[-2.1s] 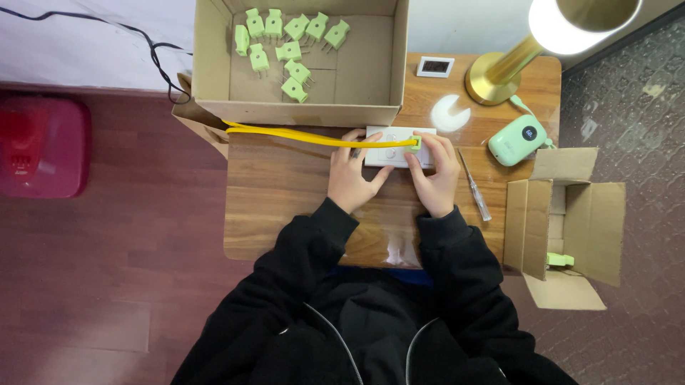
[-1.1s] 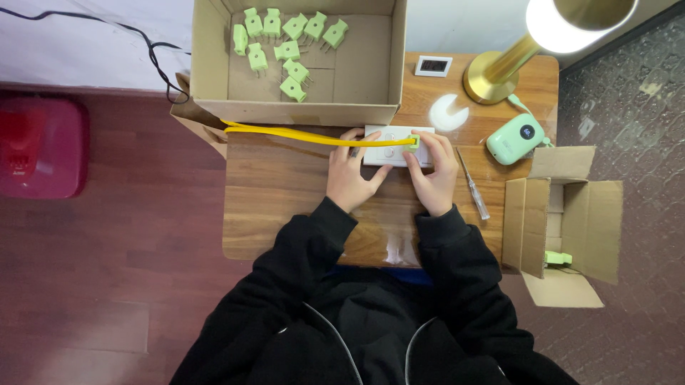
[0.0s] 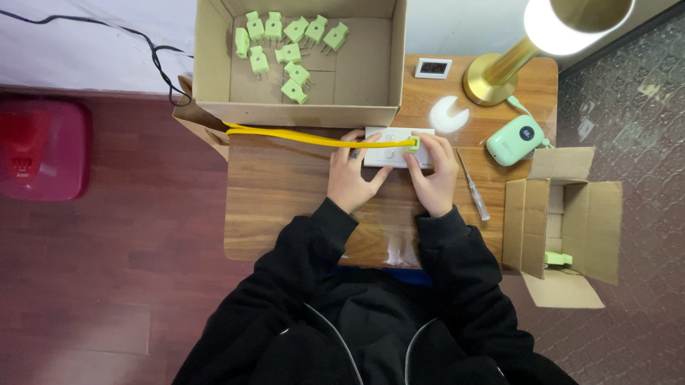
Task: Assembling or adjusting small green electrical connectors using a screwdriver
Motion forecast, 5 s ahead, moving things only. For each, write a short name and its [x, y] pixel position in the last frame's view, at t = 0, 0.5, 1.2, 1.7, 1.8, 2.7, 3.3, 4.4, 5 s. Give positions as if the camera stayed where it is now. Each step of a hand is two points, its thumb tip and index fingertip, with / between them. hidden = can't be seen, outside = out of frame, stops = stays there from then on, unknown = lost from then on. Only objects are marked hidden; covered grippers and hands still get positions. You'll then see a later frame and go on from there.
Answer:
left hand: [390, 170]/[380, 134] [391, 170]/[380, 134] [391, 170]/[380, 134] [391, 170]/[380, 135] [391, 170]/[380, 135] [391, 170]/[380, 134] [391, 170]/[380, 134] [391, 168]/[389, 141] [393, 168]/[392, 143]

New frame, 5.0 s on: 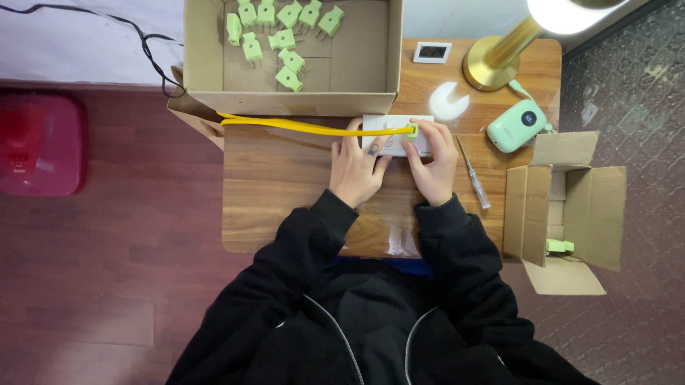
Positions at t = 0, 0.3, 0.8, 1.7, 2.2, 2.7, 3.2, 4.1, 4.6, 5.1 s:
green plug on yellow cable: [412, 132] [413, 132] [412, 131] [411, 131] [411, 130] [413, 129] [414, 138] [390, 195] stops
left hand: [391, 156]/[390, 131] [389, 156]/[391, 134] [389, 156]/[389, 139] [390, 157]/[375, 121] [389, 155]/[374, 118] [389, 155]/[374, 119] [391, 171]/[390, 155] [395, 202]/[384, 193] stops
right hand: [404, 140]/[413, 123] [405, 140]/[414, 122] [404, 140]/[414, 122] [409, 140]/[416, 118] [407, 136]/[403, 120] [411, 133]/[405, 118] [408, 146]/[412, 125] [459, 187]/[472, 170] [470, 188]/[485, 193] [479, 182]/[493, 185]

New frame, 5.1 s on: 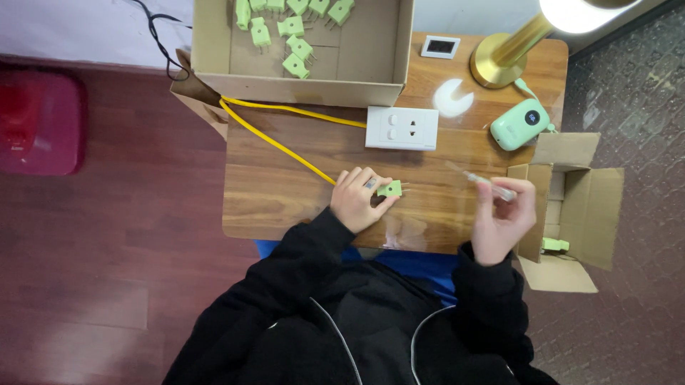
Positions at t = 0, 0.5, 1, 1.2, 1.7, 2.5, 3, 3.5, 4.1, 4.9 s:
clear-handled screwdriver: [482, 182] [419, 184] [413, 183] [411, 181] [411, 182] [408, 179] [404, 187] [406, 187] [408, 188] [406, 182]
right hand: [481, 179]/[495, 183] [410, 176]/[428, 179] [401, 175]/[424, 182] [399, 176]/[421, 183] [400, 175]/[421, 185] [398, 174]/[416, 181] [396, 195]/[405, 181] [398, 191]/[401, 177] [400, 194]/[409, 179] [412, 180]/[397, 174]

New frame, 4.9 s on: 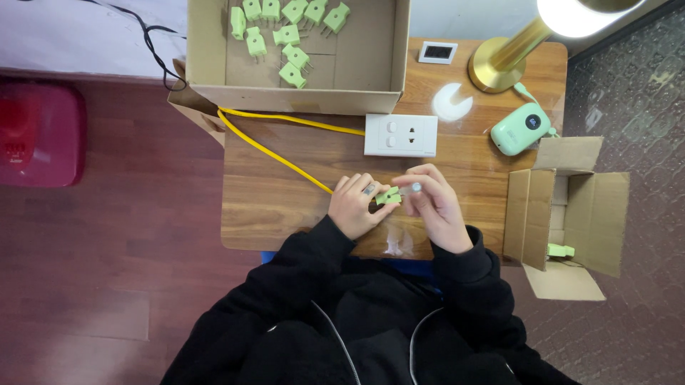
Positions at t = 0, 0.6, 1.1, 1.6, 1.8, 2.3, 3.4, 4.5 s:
right hand: [412, 189]/[396, 183] [413, 191]/[396, 183] [412, 191]/[395, 187] [412, 192]/[397, 190] [408, 198]/[401, 181] [412, 193]/[396, 180] [408, 193]/[399, 177] [399, 195]/[404, 184]

